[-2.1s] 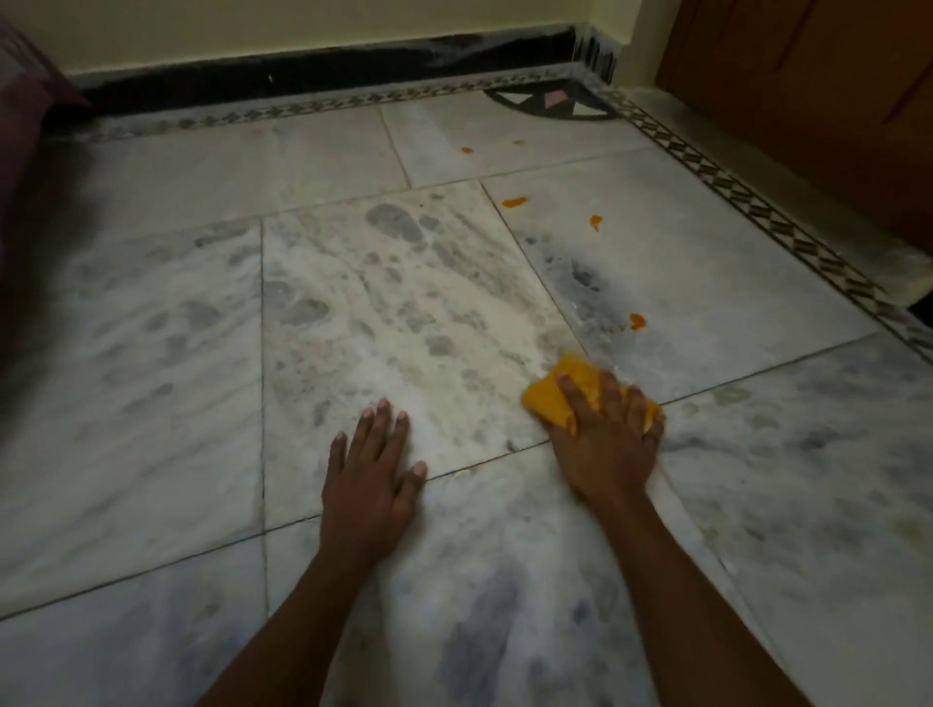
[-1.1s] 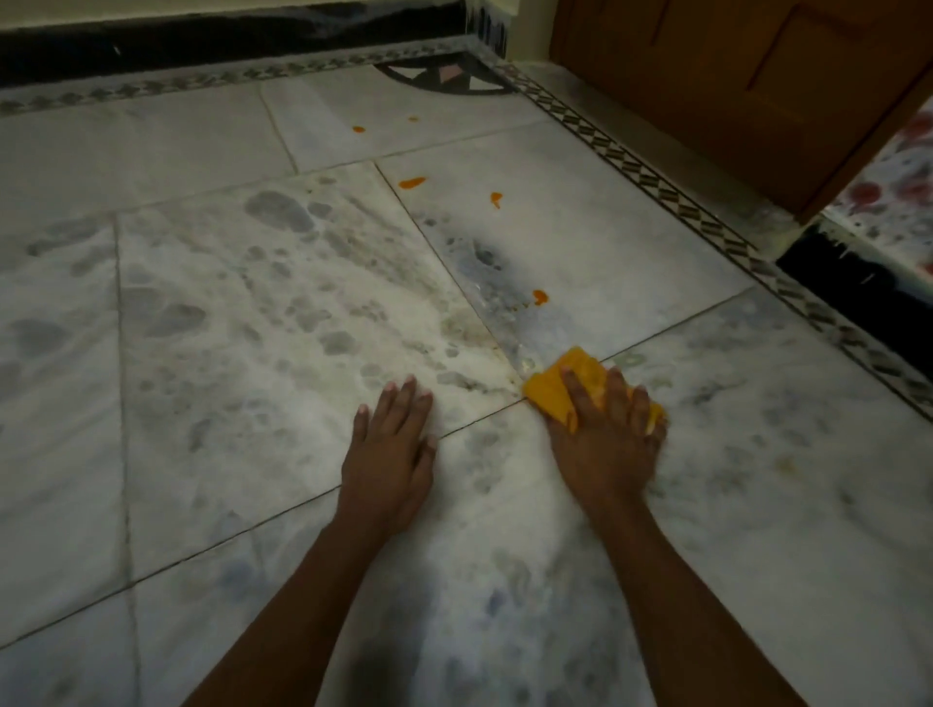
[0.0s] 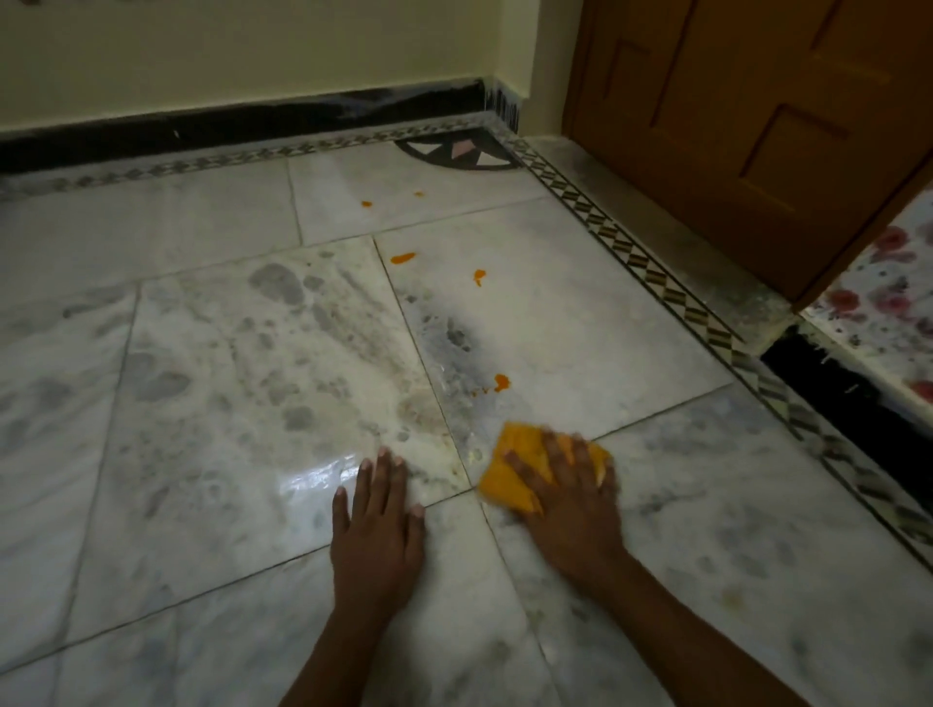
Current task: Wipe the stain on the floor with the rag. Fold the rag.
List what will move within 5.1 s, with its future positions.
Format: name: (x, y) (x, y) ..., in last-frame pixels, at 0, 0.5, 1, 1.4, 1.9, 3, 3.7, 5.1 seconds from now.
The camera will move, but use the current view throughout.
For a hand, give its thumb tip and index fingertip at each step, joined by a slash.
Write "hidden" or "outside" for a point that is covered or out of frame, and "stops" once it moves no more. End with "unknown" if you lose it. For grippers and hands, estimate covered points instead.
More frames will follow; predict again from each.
yellow-orange cloth rag: (539, 466) (582, 487) (556, 459) (547, 454) (561, 470) (571, 539) (588, 438) (562, 518)
left hand: (412, 508)/(397, 465) (480, 515)/(469, 474) (561, 507)/(537, 434) (499, 496)/(530, 436) (544, 449)/(525, 431) (521, 561)/(540, 508) (562, 277)/(563, 288) (524, 456)/(499, 428)
right hand: (511, 509)/(507, 459) (583, 463)/(576, 444) (591, 427)/(533, 431) (587, 412)/(532, 416) (585, 416)/(536, 431) (590, 466)/(527, 509) (650, 500)/(566, 401) (575, 440)/(592, 436)

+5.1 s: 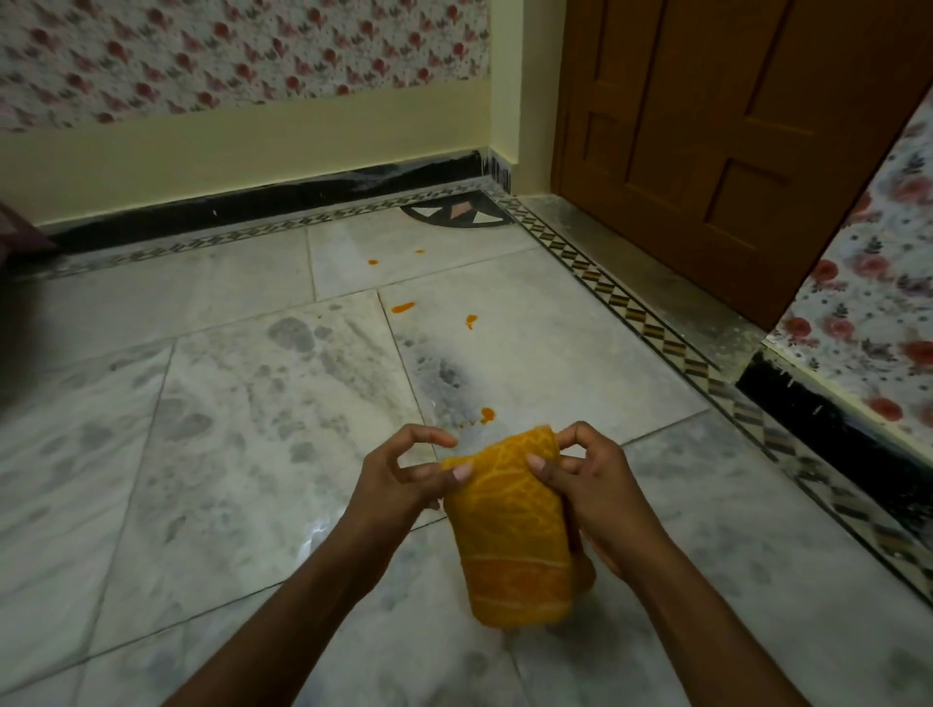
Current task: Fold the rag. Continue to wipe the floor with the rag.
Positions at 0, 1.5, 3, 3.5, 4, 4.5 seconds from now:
yellow-orange cloth rag: (513, 525) (501, 511) (531, 410) (532, 378) (458, 370) (411, 355)
left hand: (474, 467)/(457, 446) (469, 470)/(473, 443) (363, 411)/(355, 393) (360, 404)/(351, 385) (332, 402)/(327, 382) (330, 376)/(322, 364)
right hand: (525, 455)/(544, 453) (523, 473)/(529, 467) (489, 426)/(521, 395) (492, 387)/(524, 370) (421, 387)/(446, 365) (387, 377)/(400, 349)

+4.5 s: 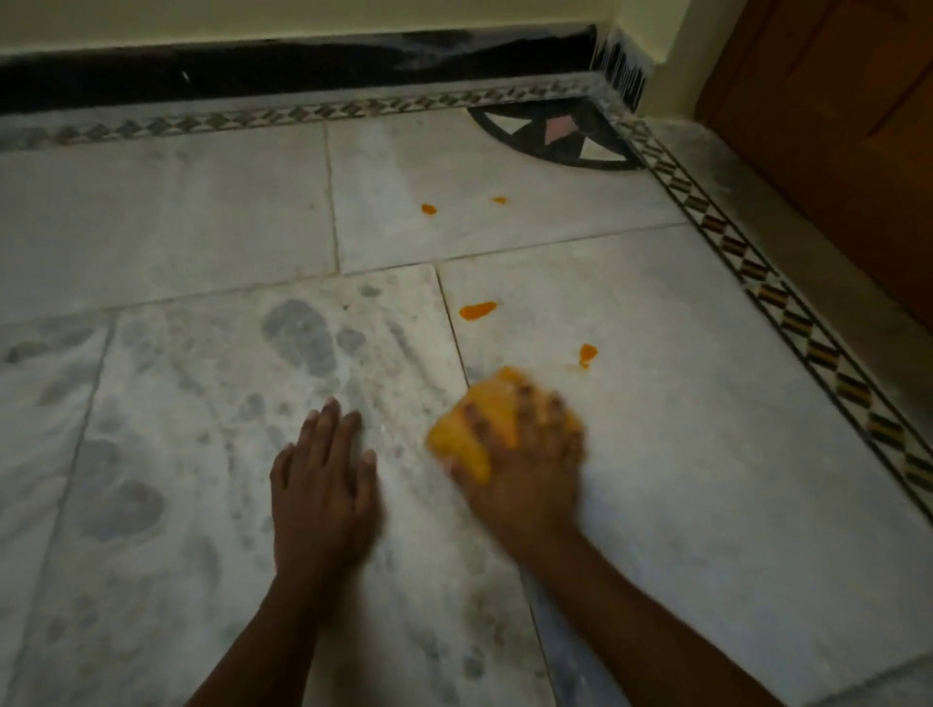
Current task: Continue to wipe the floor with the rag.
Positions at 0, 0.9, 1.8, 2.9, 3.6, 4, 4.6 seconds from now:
yellow-orange cloth rag: (499, 424) (601, 344) (525, 308) (437, 347) (510, 332) (501, 332) (533, 262)
left hand: (367, 455)/(351, 416) (374, 354)/(357, 324) (368, 350)/(343, 317) (352, 351)/(338, 318) (351, 350)/(337, 322) (354, 317)/(343, 299) (361, 280)/(347, 262)
right hand: (459, 461)/(481, 404) (551, 352)/(584, 327) (470, 314)/(508, 292) (406, 388)/(412, 342) (472, 363)/(491, 318) (467, 366)/(479, 324) (492, 280)/(515, 256)

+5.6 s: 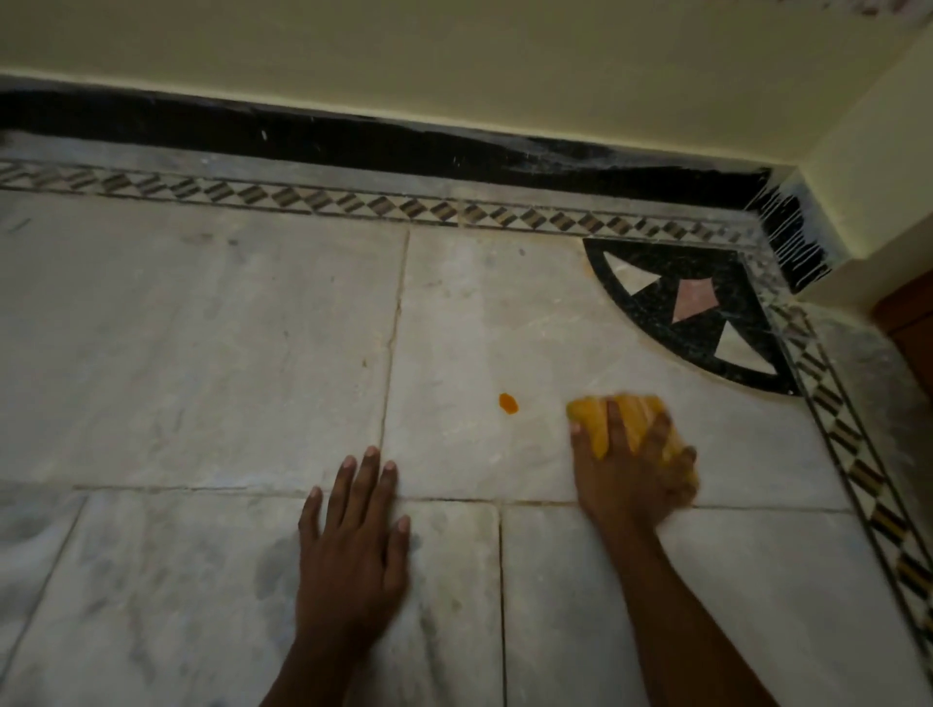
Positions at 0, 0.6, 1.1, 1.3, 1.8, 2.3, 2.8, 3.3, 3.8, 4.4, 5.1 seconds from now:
yellow-orange cloth rag: (630, 436) (497, 386) (481, 449) (565, 422) (583, 395) (600, 378) (596, 353) (600, 376) (608, 416) (612, 426) (576, 556)
left hand: (399, 524)/(391, 467) (398, 524)/(387, 466) (398, 520)/(377, 463) (399, 520)/(378, 460) (401, 521)/(378, 462) (377, 436)/(357, 393) (374, 434)/(357, 391) (372, 431)/(355, 389) (374, 433)/(356, 391) (385, 447)/(375, 406) (433, 548)/(409, 487)
right hand: (579, 424)/(616, 403) (456, 412)/(476, 377) (447, 490)/(458, 437) (526, 431)/(558, 397) (537, 394)/(568, 367) (550, 371)/(583, 348) (552, 343)/(584, 328) (555, 374)/(588, 353) (562, 411)/(594, 389) (555, 423)/(586, 399) (537, 601)/(551, 539)

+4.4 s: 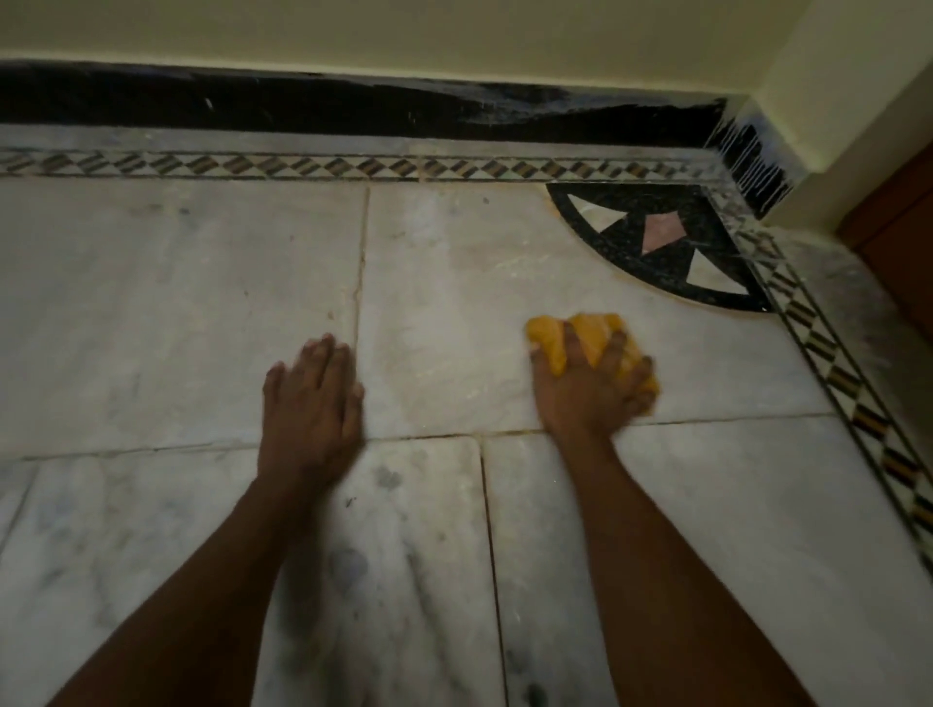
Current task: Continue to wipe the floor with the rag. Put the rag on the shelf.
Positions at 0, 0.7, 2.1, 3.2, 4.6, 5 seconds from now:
yellow-orange cloth rag: (589, 351) (563, 476) hidden hidden hidden hidden
left hand: (357, 390)/(344, 354) (413, 481)/(384, 426) unknown
right hand: (531, 354)/(561, 330) (526, 525)/(537, 464) unknown

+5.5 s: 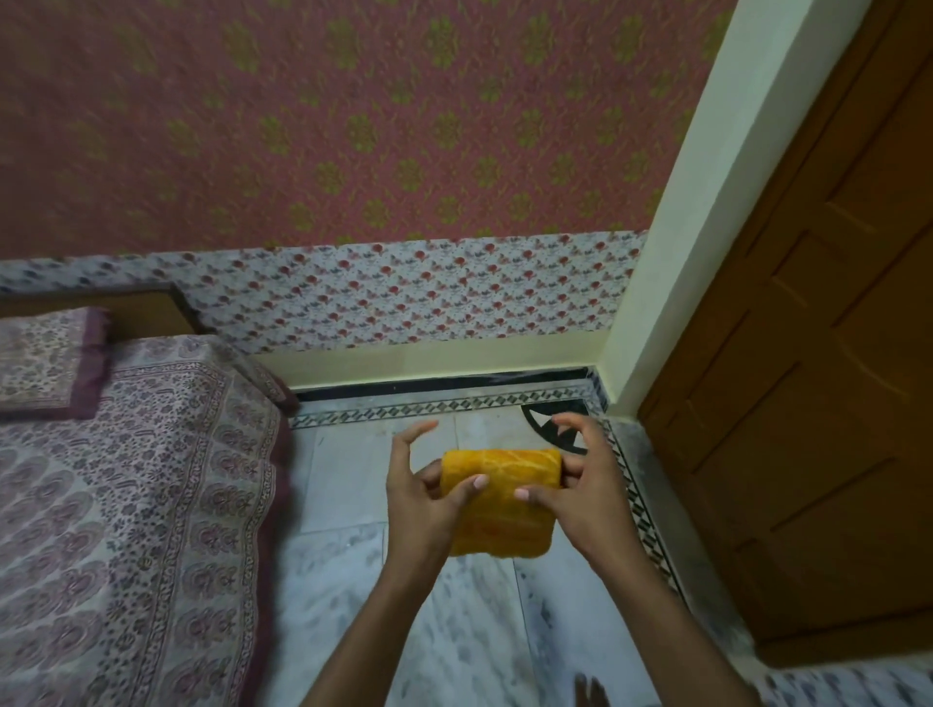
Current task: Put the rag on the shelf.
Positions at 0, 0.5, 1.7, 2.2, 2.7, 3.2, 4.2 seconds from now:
yellow-orange cloth rag: (500, 500) (611, 555) hidden hidden hidden outside outside
left hand: (485, 474)/(442, 430) (581, 542)/(578, 523) unknown
right hand: (512, 495)/(545, 424) (633, 546)/(642, 535) unknown

